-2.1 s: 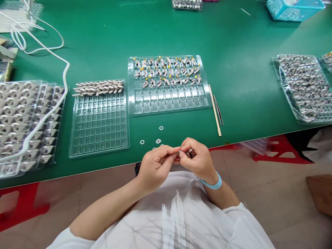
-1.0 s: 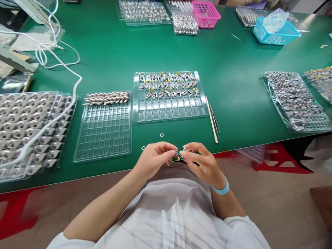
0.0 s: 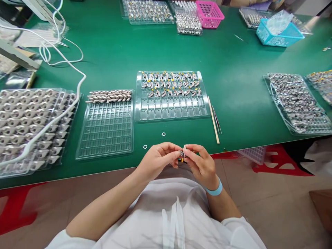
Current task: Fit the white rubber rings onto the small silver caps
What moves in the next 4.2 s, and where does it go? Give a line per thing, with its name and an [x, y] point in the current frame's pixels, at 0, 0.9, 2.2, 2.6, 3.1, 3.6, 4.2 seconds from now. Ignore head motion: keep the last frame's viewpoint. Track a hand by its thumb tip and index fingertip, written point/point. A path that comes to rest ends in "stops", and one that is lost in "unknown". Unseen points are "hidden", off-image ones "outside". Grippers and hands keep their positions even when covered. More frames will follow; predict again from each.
left hand: [182, 153]/[182, 153] [183, 158]/[181, 156] [181, 159]/[183, 155] [179, 156]/[182, 155] [180, 155]/[182, 153] [181, 156]/[184, 149] [181, 160]/[187, 156]
right hand: [189, 159]/[184, 152] [188, 158]/[184, 155] [187, 157]/[185, 154] [186, 159]/[182, 156] [185, 160]/[182, 158] [187, 159]/[181, 155] [186, 157]/[185, 159]

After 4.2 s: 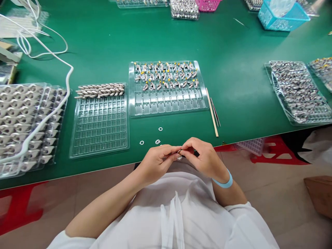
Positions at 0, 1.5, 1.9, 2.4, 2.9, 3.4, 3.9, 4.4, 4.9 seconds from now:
small silver cap with yellow tab: [179, 155] [176, 153] [176, 152] [177, 152] [177, 155] [179, 153] stops
left hand: [178, 155]/[185, 150] [175, 152]/[179, 146] [174, 149]/[180, 145] [174, 150]/[180, 146] [173, 152]/[181, 148] [177, 152]/[181, 148] [177, 148]/[179, 148] [177, 145]/[179, 146] [178, 148]/[179, 148]
right hand: [184, 151]/[183, 153] [180, 150]/[180, 153] [181, 148]/[180, 151] [180, 148]/[181, 152] [179, 150]/[181, 154] [182, 150]/[184, 154] [182, 148]/[180, 149] [181, 157]/[171, 155] [182, 155]/[180, 154]

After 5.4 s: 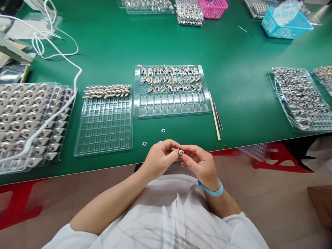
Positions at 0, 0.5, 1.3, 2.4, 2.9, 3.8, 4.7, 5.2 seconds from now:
left hand: [181, 151]/[182, 151] [182, 151]/[183, 151] [181, 156]/[184, 152] [182, 153]/[180, 154] [183, 152]/[179, 154] [182, 150]/[178, 154] [182, 148]/[177, 155] [182, 148]/[175, 156]

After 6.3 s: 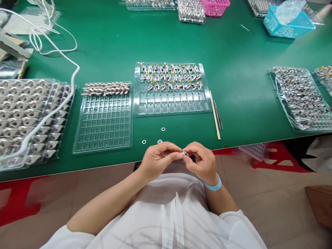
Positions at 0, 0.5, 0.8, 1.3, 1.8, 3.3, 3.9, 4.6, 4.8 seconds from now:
left hand: [183, 156]/[180, 154] [177, 154]/[182, 154] [177, 155]/[182, 155] [176, 157]/[183, 157] stops
right hand: [185, 155]/[183, 154] [184, 155]/[180, 150] [186, 155]/[182, 150] [184, 156]/[182, 152] [184, 157]/[182, 151] [184, 157]/[180, 155] [182, 157]/[180, 152] [180, 155]/[175, 150] [179, 155]/[173, 149]

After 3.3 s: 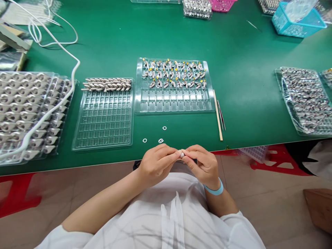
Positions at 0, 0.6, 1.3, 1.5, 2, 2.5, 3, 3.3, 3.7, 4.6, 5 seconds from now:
right hand: [186, 158]/[182, 156] [184, 158]/[182, 153] [181, 156]/[177, 150] [181, 156]/[175, 150] [183, 154]/[177, 148] [183, 156]/[178, 146] [183, 159]/[177, 148] [183, 159]/[178, 150] [184, 160]/[179, 150] [182, 160]/[178, 149] [185, 157]/[180, 147]

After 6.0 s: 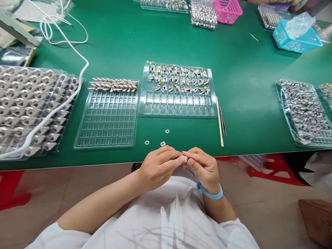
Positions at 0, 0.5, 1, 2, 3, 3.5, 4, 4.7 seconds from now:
left hand: [178, 161]/[186, 162] [177, 160]/[185, 161] [178, 160]/[186, 161] [178, 160]/[186, 161] [177, 159]/[184, 161] [176, 157]/[189, 155] [177, 158]/[188, 155] [176, 160]/[185, 161]

